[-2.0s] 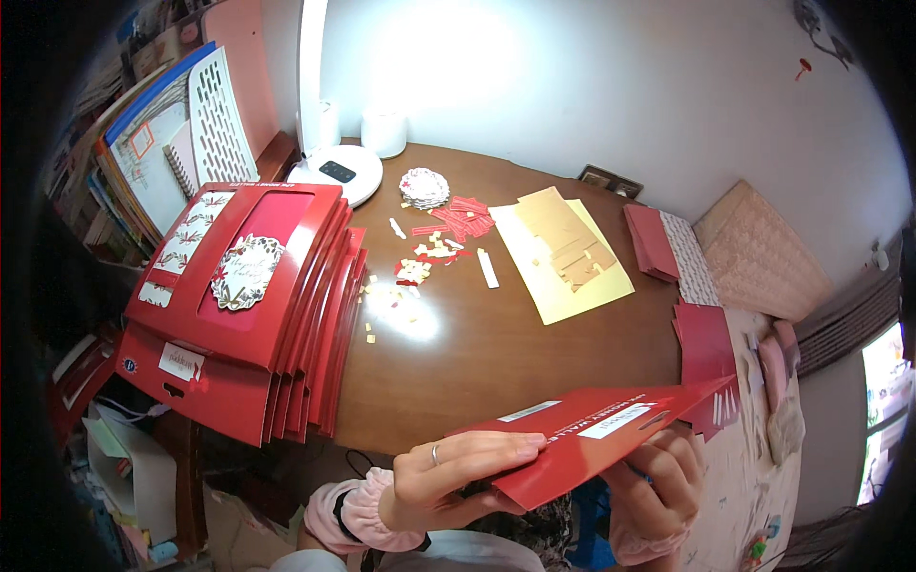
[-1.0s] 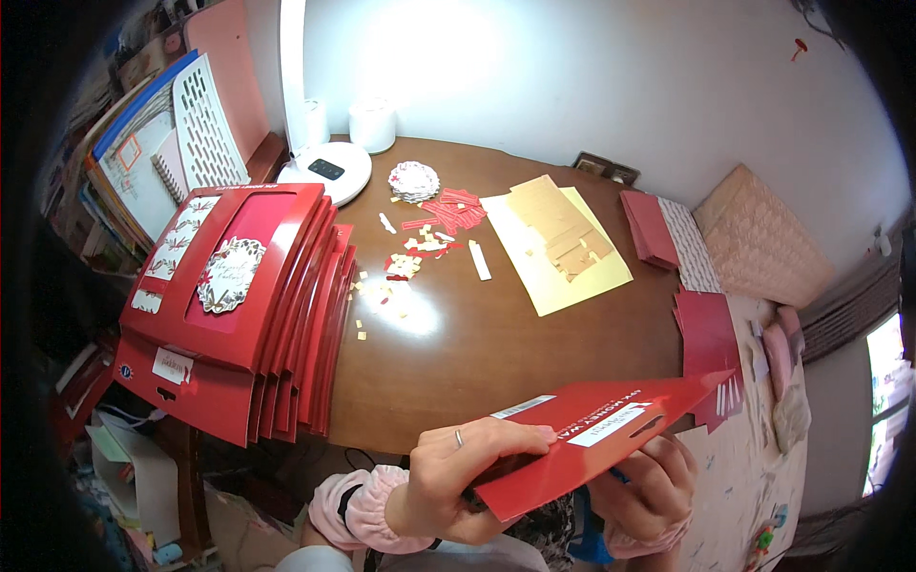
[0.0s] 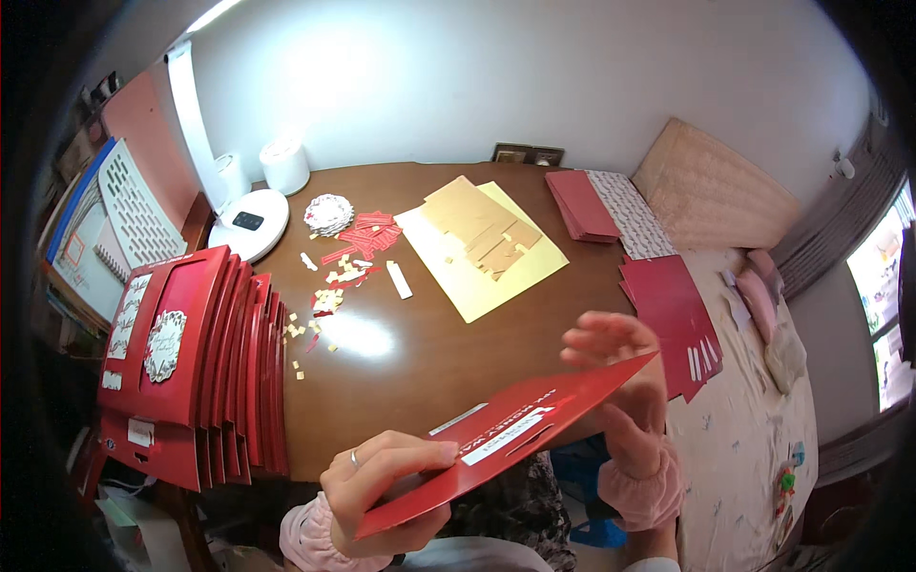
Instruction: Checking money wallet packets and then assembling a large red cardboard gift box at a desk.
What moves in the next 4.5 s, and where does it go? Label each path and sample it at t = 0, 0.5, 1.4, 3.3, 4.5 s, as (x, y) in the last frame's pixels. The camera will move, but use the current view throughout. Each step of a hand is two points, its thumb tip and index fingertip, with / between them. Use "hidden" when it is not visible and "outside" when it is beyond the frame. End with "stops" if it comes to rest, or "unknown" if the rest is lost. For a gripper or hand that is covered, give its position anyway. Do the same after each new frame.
red money wallet gift box: (501, 429) (508, 437) (515, 441) (476, 428) (453, 424)
left hand: (446, 486)/(451, 450) (458, 489)/(450, 471) (454, 517)/(463, 463) (397, 448)/(377, 414) (328, 430)/(271, 372)
right hand: (595, 407)/(610, 318) (591, 421)/(590, 377) (574, 433)/(629, 358) (587, 395)/(556, 380) (567, 417)/(548, 390)

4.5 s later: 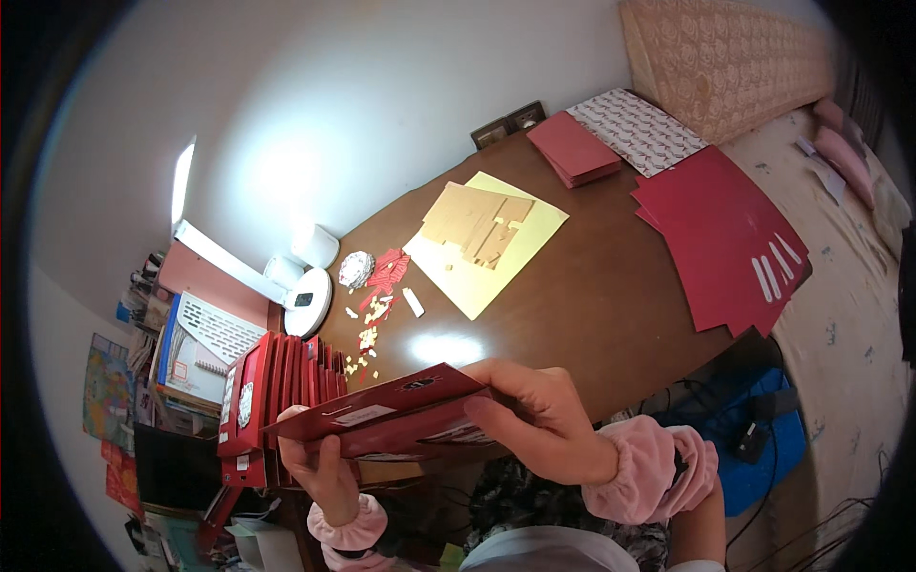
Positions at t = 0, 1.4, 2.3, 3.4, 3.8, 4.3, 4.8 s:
red money wallet gift box: (398, 422) (395, 421) (393, 426) (431, 404) (439, 397) stops
left hand: (333, 436)/(293, 404) (317, 439)/(263, 417) (448, 441)/(460, 424) (411, 413)/(398, 393) (426, 416)/(403, 395) (430, 423)/(409, 400) (436, 424)/(416, 401)
right hand: (470, 411)/(444, 385) (474, 425)/(445, 369) (471, 443)/(439, 371) (497, 405)/(466, 387) (502, 399)/(476, 381) (502, 407)/(480, 392) (509, 408)/(501, 384)

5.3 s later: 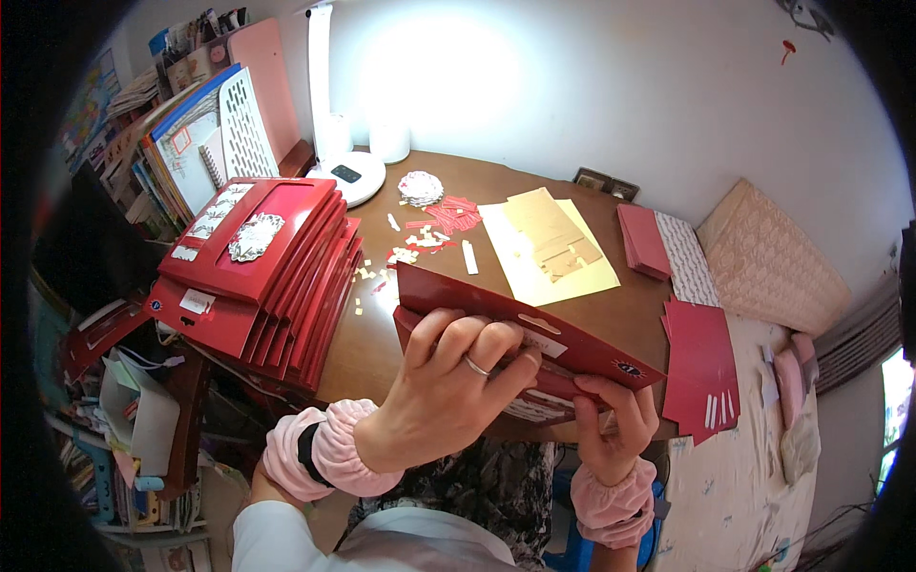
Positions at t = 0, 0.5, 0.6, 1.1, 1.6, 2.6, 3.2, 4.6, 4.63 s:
red money wallet gift box: (541, 372) (539, 369) (536, 369) (518, 359) (504, 363) (512, 358) (506, 338) (483, 353) (482, 353)
left hand: (512, 387)/(525, 363) (516, 378)/(520, 351) (506, 368)/(497, 332) (463, 350)/(456, 292) (458, 351)/(458, 311) (445, 349)/(442, 298) (442, 372)/(439, 312) (447, 437)/(449, 365) (449, 444)/(453, 372)
right hand: (578, 396)/(583, 377) (579, 394)/(582, 376) (580, 394)/(583, 376) (592, 378)/(668, 339) (595, 369)/(637, 327) (585, 372)/(607, 336) (558, 386)/(576, 334) (495, 444)/(519, 378) (489, 451)/(510, 384)

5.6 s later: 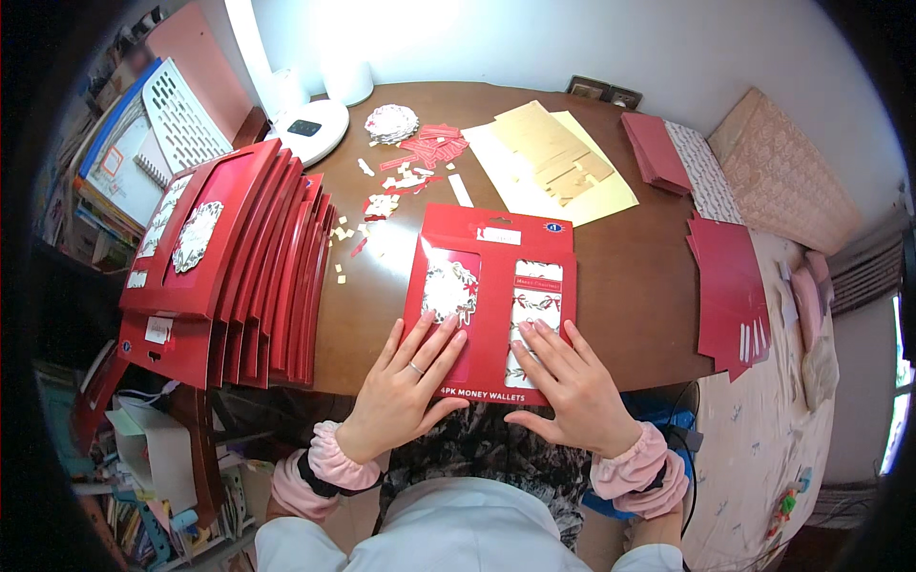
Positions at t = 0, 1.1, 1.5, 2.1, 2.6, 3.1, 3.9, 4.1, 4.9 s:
red money wallet gift box: (494, 306) (510, 257) (509, 242) (513, 265) (547, 287) (529, 295) (401, 287) (308, 209) (216, 204)
right hand: (512, 417)/(520, 345) (597, 313)/(607, 269) (590, 308)/(592, 267) (600, 352)/(604, 297) (613, 373)/(644, 308) (633, 365)/(635, 311) (639, 290)/(576, 237) (533, 376)/(493, 294) (330, 48)/(326, 55)

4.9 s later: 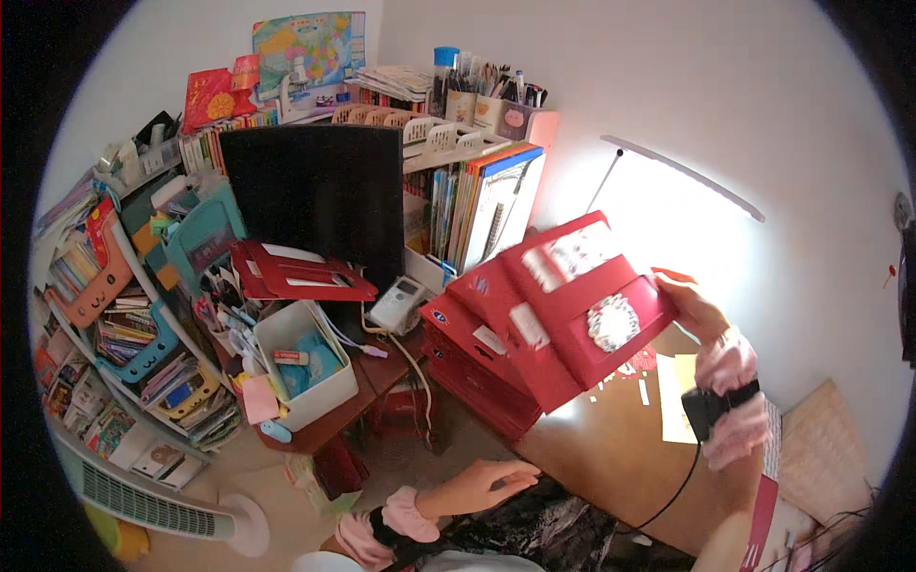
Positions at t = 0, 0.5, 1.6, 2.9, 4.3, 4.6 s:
red money wallet gift box: (565, 307) (517, 303) (512, 311) (523, 301) stops
left hand: (526, 488)/(538, 473) (494, 492)/(505, 476) (496, 484)/(503, 476) (580, 458)/(575, 460) (567, 458)/(563, 460) (569, 459)/(565, 462)
right hand: (658, 275)/(645, 270) (568, 260)/(559, 258) (567, 264)/(562, 257) (645, 496)/(656, 486) (752, 516)/(764, 505) unknown

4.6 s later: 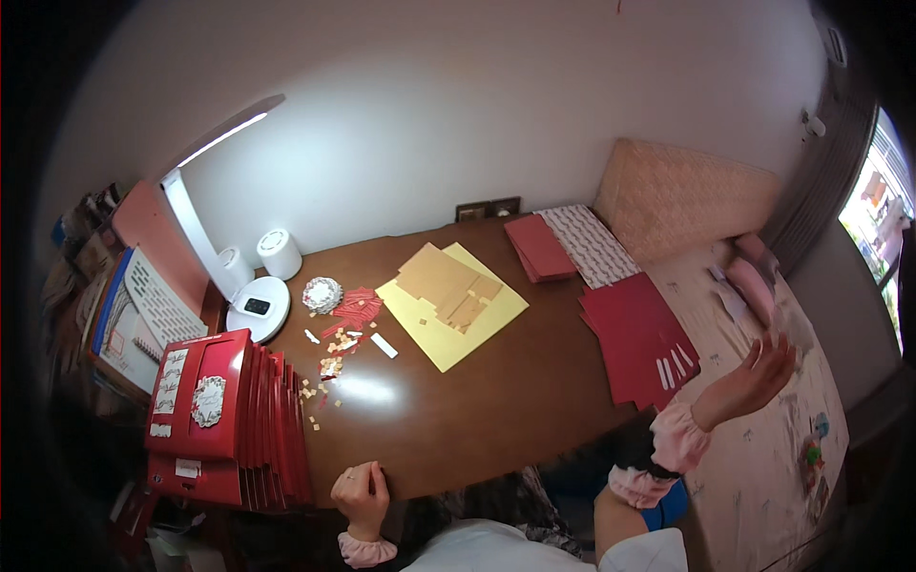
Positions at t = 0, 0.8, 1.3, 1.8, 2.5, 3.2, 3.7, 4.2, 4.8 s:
red card sheet with white strips: (637, 340) (617, 347) (596, 354) (578, 365) (646, 343) (625, 343) stops
left hand: (375, 465)/(375, 469) (364, 467)/(367, 471) (369, 462)/(378, 464) (373, 463)/(378, 453) (382, 465)/(387, 457) (388, 494)/(393, 487) outside outside outside
right hand: (771, 345)/(781, 330) (606, 406)/(612, 385) (613, 433)/(605, 406) (616, 438)/(609, 418) (679, 408)/(679, 388) (641, 397)/(642, 384) (579, 434)/(569, 421) (520, 470)/(510, 455) (509, 475)/(486, 468)

